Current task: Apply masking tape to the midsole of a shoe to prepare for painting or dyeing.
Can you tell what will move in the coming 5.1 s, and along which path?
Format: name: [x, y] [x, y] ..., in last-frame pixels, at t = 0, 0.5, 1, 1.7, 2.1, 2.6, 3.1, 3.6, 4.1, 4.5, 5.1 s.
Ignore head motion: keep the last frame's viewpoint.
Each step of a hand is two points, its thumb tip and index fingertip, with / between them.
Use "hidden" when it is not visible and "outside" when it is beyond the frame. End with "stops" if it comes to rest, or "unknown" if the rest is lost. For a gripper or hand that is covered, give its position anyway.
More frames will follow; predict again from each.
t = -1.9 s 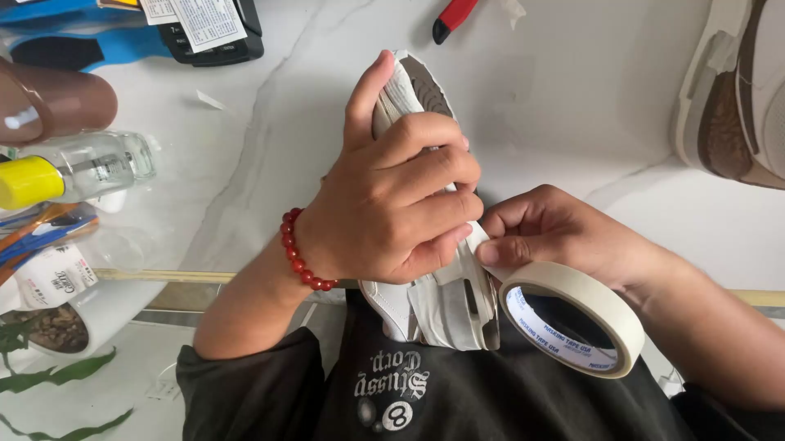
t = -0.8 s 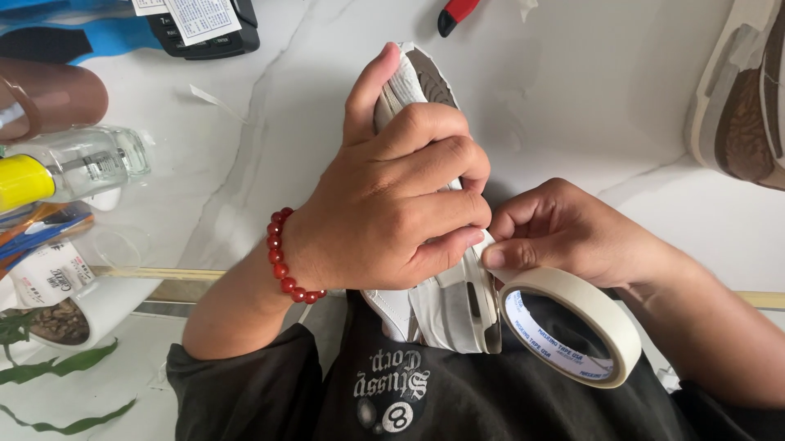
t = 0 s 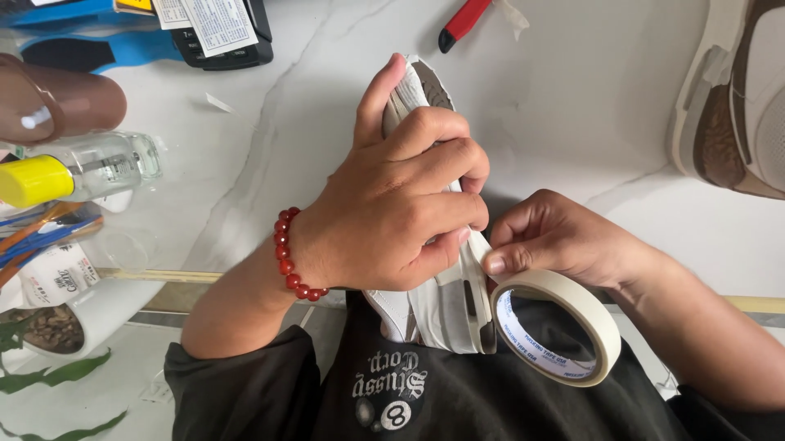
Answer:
white and brown sneaker with taped sole: [429, 214] [423, 215] [426, 212] [421, 209] [415, 208] [411, 208] [412, 207] [418, 214] [424, 220] [418, 208] [414, 210]
roll of cream masking tape: [556, 328] [552, 341] [562, 331] [546, 322] [541, 321] [533, 321] [541, 343] [539, 302] [554, 323] [532, 342] [513, 332]
left hand: [466, 231]/[458, 233] [464, 224]/[454, 232] [463, 226]/[455, 228] [447, 219]/[447, 226] [444, 217]/[442, 223] [441, 209]/[433, 226] [442, 224]/[433, 229] [448, 232]/[442, 227] [454, 241]/[448, 234] [469, 243]/[455, 243] [472, 258]/[445, 248]
right hand: [492, 265]/[497, 274] [507, 279]/[496, 284] [490, 255]/[489, 274] [522, 286]/[504, 248] [527, 296]/[490, 244] [506, 310]/[477, 245] [524, 334]/[510, 252] [526, 282]/[515, 292] [532, 320]/[535, 297] [509, 281]/[508, 295] [497, 287]/[490, 282]

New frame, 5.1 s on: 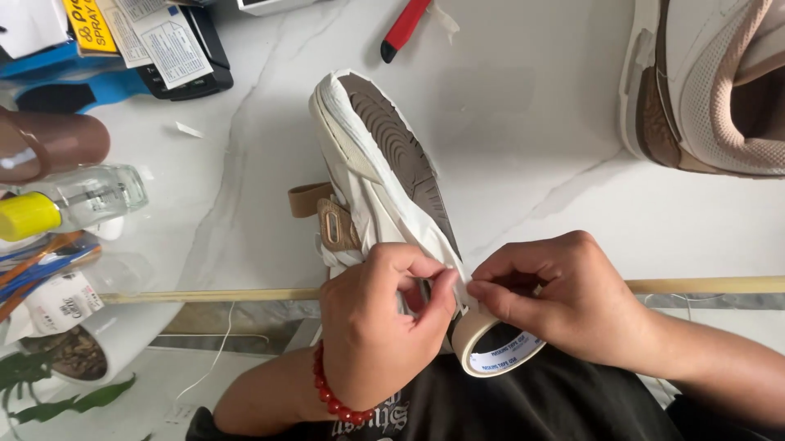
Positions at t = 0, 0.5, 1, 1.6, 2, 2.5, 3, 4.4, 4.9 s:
white and brown sneaker with taped sole: [395, 220] [400, 226] [397, 221] [403, 209] [403, 220] [399, 230] [382, 231] [379, 231] [377, 226]
roll of cream masking tape: [500, 338] [498, 339] [493, 335] [507, 326] [535, 305] [530, 306] [515, 314] stops
left hand: [456, 271]/[427, 266] [458, 287]/[426, 286] [454, 283]/[425, 283] [422, 274]/[408, 246] [448, 210]/[430, 209] [427, 224]/[417, 222] [421, 225]/[406, 222] [417, 229]/[403, 231] [417, 249]/[405, 238]
right hand: [483, 293]/[477, 287] [471, 274]/[465, 284] [471, 268]/[468, 280] [481, 269]/[475, 269] [508, 272]/[498, 228] [519, 289]/[467, 240] [490, 313]/[459, 248] [490, 309]/[454, 248] [489, 307]/[454, 245]

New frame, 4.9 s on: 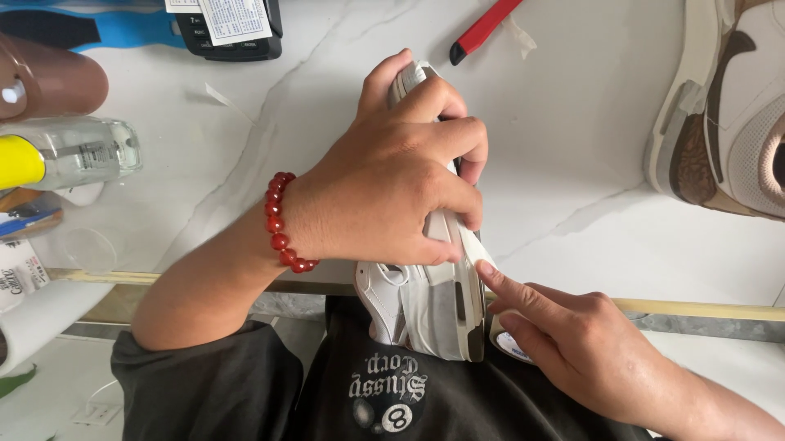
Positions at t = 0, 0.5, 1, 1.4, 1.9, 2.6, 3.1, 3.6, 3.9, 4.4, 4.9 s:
white and brown sneaker with taped sole: [427, 220] [431, 217] [437, 215] [436, 216] [440, 222] [474, 236] [506, 255] [521, 259] [510, 261] [500, 262] [499, 266]
roll of cream masking tape: [530, 337] [534, 345] [536, 343] [547, 353] [584, 364] [597, 366] [645, 362] [650, 358] [636, 348] [635, 352] [630, 351]
left hand: [458, 248]/[452, 235] [468, 217]/[455, 235] [470, 266]/[456, 246] [471, 233]/[462, 243] [482, 229]/[484, 224] [495, 214]/[490, 212] [530, 215]/[528, 208] [522, 239]/[527, 234] [521, 249]/[503, 247] [516, 256]/[503, 249] [517, 255]/[501, 248]
right hand: [504, 327]/[479, 262] [507, 328]/[482, 263] [515, 329]/[487, 264] [517, 338]/[490, 270] [551, 340]/[520, 258] [550, 321]/[514, 245] [587, 321]/[545, 246] [611, 329]/[552, 271] [600, 332]/[556, 274] [573, 337]/[541, 277] [588, 330]/[536, 272]

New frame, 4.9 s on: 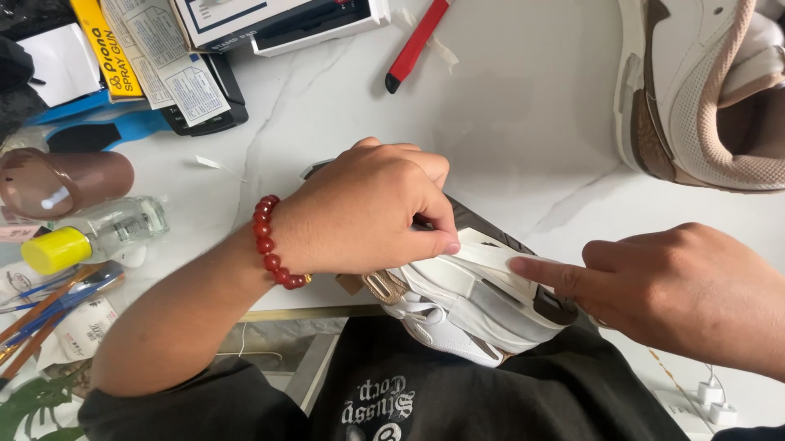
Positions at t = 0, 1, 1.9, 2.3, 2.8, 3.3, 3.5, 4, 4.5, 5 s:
white and brown sneaker with taped sole: [442, 260] [447, 258] [445, 257] [445, 256] [448, 257] [444, 259] [441, 259] [445, 259] [450, 263] [452, 272]
roll of cream masking tape: [627, 309] [621, 309] [616, 311] [616, 309] [618, 306] [612, 306] [612, 307] [611, 310] [618, 317] [606, 292]
left hand: [454, 245]/[441, 242] [447, 241]/[436, 246] [448, 246]/[449, 243] [454, 242]/[451, 238] [456, 236]/[448, 233] [454, 238]/[447, 240] [459, 249]/[438, 246] [442, 255]/[451, 246] [450, 251]/[457, 255] [442, 269]/[444, 260]
right hand: [583, 298]/[505, 254] [577, 301]/[513, 256] [583, 297]/[517, 258] [585, 299]/[515, 259] [577, 299]/[517, 257] [580, 299]/[512, 253] [577, 298]/[511, 256] [578, 299]/[512, 255] [574, 305]/[519, 257] [530, 258]/[514, 250]

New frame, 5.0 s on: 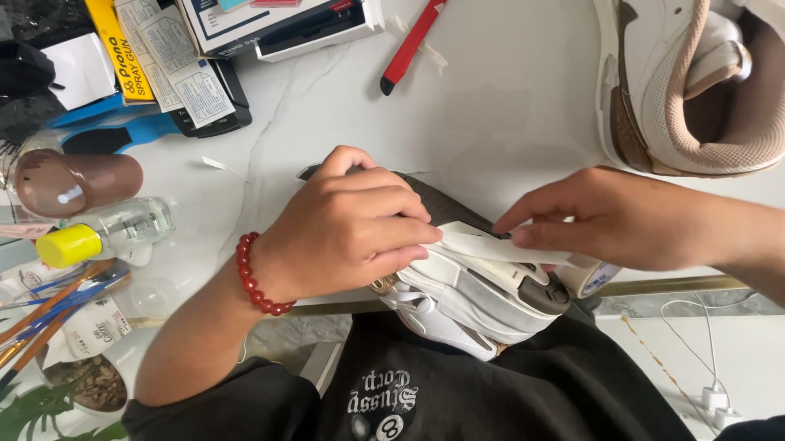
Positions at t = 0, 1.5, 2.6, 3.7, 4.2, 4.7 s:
white and brown sneaker with taped sole: [435, 257] [349, 224] [348, 279] [398, 268] [406, 268] [436, 291]
roll of cream masking tape: [591, 269] [549, 190] [495, 183] hidden hidden hidden
left hand: [426, 255]/[427, 246] [335, 255]/[235, 141] [290, 339]/[222, 216] [325, 262]/[287, 194] [339, 274]/[297, 213] [333, 270]/[305, 230]
right hand: [516, 240]/[502, 233] [474, 242]/[481, 254] [470, 294]/[470, 290] [465, 263]/[488, 276] [470, 265]/[497, 273] [478, 271]/[508, 268]

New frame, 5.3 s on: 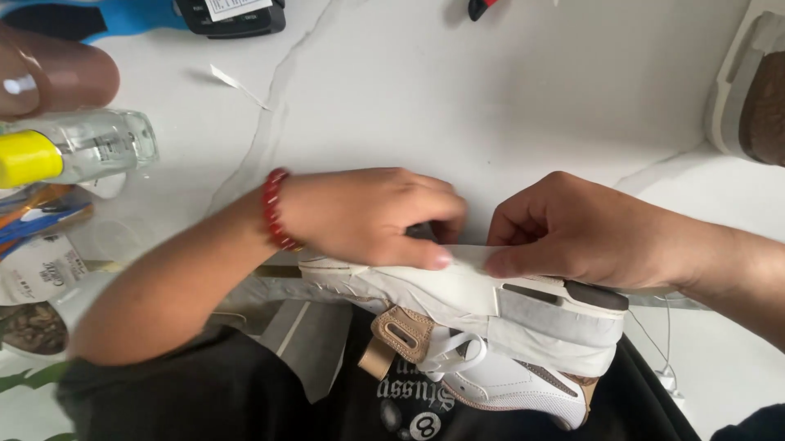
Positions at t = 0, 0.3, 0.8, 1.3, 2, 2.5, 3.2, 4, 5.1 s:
left hand: [446, 257]/[425, 242] [453, 263]/[435, 257] [450, 267]/[427, 261] [460, 257]/[440, 248] [458, 262]/[428, 253] [460, 254]/[430, 253] [466, 245]/[432, 244] [465, 253]/[435, 247] [478, 251]/[460, 225]
right hand: [487, 274]/[501, 278] [487, 262]/[515, 283] [497, 272]/[520, 282] [490, 269]/[519, 278] [510, 268]/[528, 280] [501, 268]/[538, 280] [500, 267]/[529, 276] [495, 266]/[533, 277] [511, 267]/[532, 264]

